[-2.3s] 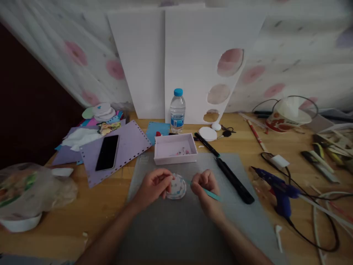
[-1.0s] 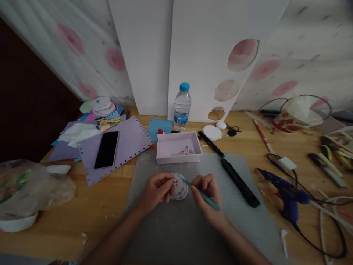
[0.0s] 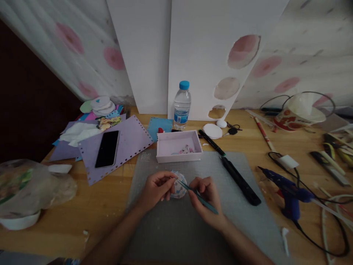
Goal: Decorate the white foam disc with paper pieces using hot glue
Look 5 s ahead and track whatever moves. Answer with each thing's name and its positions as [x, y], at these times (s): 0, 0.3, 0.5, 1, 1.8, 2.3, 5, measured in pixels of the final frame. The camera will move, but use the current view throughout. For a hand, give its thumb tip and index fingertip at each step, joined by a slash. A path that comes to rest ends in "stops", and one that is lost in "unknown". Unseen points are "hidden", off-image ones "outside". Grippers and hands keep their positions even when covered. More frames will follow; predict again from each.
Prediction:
teal tweezers: [199, 197] [199, 198] [198, 198] [199, 199] [209, 196] hidden [156, 194]
blue hot glue gun: [288, 190] [288, 190] [288, 190] [288, 190] [288, 190] [288, 190] [306, 189]
left hand: [175, 179]/[177, 179] [175, 181]/[178, 180] [176, 181]/[177, 181] [177, 181]/[179, 180] [161, 188]/[167, 189] [185, 225]/[174, 245] [155, 176]/[158, 192]
right hand: [191, 190]/[201, 193] [191, 191]/[200, 195] [191, 191]/[200, 194] [191, 190]/[200, 195] [200, 184]/[212, 193] [180, 231]/[185, 244] [270, 185]/[287, 197]

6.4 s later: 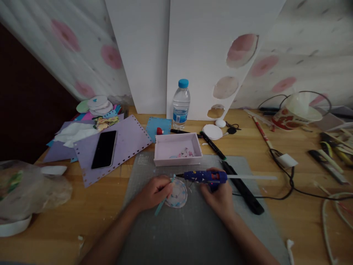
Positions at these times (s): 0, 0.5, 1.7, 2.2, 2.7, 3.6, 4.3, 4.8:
blue hot glue gun: [206, 177] [206, 177] [205, 178] [205, 178] [205, 178] [205, 179] [225, 179] [293, 184]
right hand: [204, 182]/[208, 172] [204, 182]/[207, 172] [206, 181]/[207, 172] [205, 181]/[206, 174] [205, 181]/[206, 174] [205, 182]/[206, 173] [219, 182]/[226, 173] [280, 185]/[293, 193]

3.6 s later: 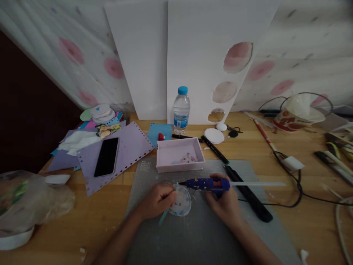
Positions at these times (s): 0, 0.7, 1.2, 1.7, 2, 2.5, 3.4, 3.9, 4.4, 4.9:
teal tweezers: [168, 207] [167, 206] [167, 207] [167, 206] [168, 205] [195, 213] [213, 193] [208, 201] stops
blue hot glue gun: [209, 185] [229, 185] [302, 189] stops
tiny blue paper piece: [177, 184] [177, 182] [176, 183] [176, 182] [172, 178] [177, 181] [187, 187] [186, 194] stops
left hand: [177, 192]/[169, 207] [176, 191]/[170, 206] [175, 192]/[170, 207] [175, 191]/[169, 206] [173, 185]/[170, 204] [196, 190]/[186, 211] [180, 203]/[183, 190] [180, 201]/[179, 189] stops
right hand: [210, 188]/[210, 178] [223, 188]/[230, 179] [288, 190]/[303, 198] [295, 234]/[298, 227] [221, 229]/[214, 224] [191, 220]/[197, 225] [209, 187]/[218, 191] [207, 194]/[213, 199] stops

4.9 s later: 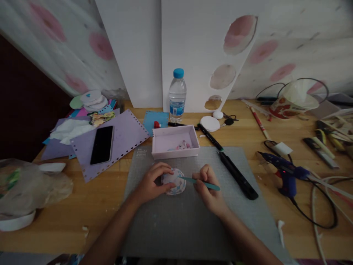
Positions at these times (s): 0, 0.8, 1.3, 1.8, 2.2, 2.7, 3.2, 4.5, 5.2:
teal tweezers: [200, 183] [199, 182] [202, 180] [203, 175] [199, 178] [198, 180] [197, 179] [200, 181] [206, 171]
right hand: [198, 177]/[204, 182] [197, 177]/[203, 182] [199, 175]/[205, 179] [195, 172]/[201, 173] [190, 176]/[197, 176] [189, 178]/[196, 177] [191, 177]/[197, 176] [191, 179]/[200, 178] [200, 167]/[198, 163]

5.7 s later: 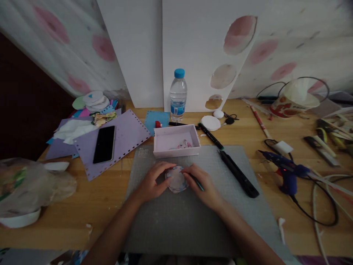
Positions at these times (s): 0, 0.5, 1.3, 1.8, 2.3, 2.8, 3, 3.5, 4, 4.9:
teal tweezers: [195, 180] [195, 181] [194, 180] [195, 183] [195, 183] [195, 182] [197, 185] [208, 171] [208, 179] [199, 180]
left hand: [171, 178]/[176, 166] [171, 174]/[172, 177] [174, 179]/[174, 180] [174, 180]/[175, 181] [175, 182]/[176, 184] [177, 184]/[176, 185] [174, 178]/[176, 179] [174, 177]/[174, 167] [183, 194]/[179, 165] [180, 188]/[178, 170]
right hand: [186, 176]/[181, 176] [185, 178]/[184, 179] [182, 181]/[183, 181] [184, 182]/[184, 187] [185, 181]/[186, 189] [184, 180]/[185, 187] [185, 179]/[185, 183] [201, 164]/[196, 171] [195, 170]/[192, 171] [185, 176]/[186, 174]

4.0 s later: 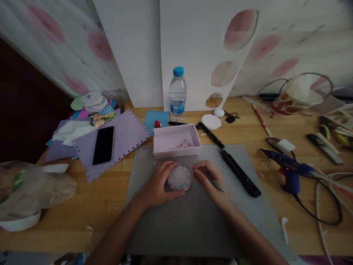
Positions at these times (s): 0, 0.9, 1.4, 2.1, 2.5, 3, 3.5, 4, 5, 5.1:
teal tweezers: [210, 180] [200, 181] [199, 182] [200, 184] [200, 184] [199, 184] [198, 185] [198, 186] [211, 180] [215, 176]
left hand: [184, 195]/[180, 165] [181, 189]/[179, 171] [181, 188]/[180, 171] [182, 188]/[180, 172] [181, 188]/[180, 173] [181, 188]/[180, 173] [182, 190]/[180, 173] [181, 188]/[180, 173] [180, 188]/[179, 169] [178, 188]/[177, 165]
right hand: [196, 171]/[193, 171] [186, 177]/[187, 175] [186, 178]/[191, 179] [188, 182]/[194, 186] [188, 182]/[197, 187] [187, 181]/[196, 187] [187, 183]/[194, 188] [186, 183]/[193, 188] [197, 173]/[204, 175] [203, 167]/[209, 171]

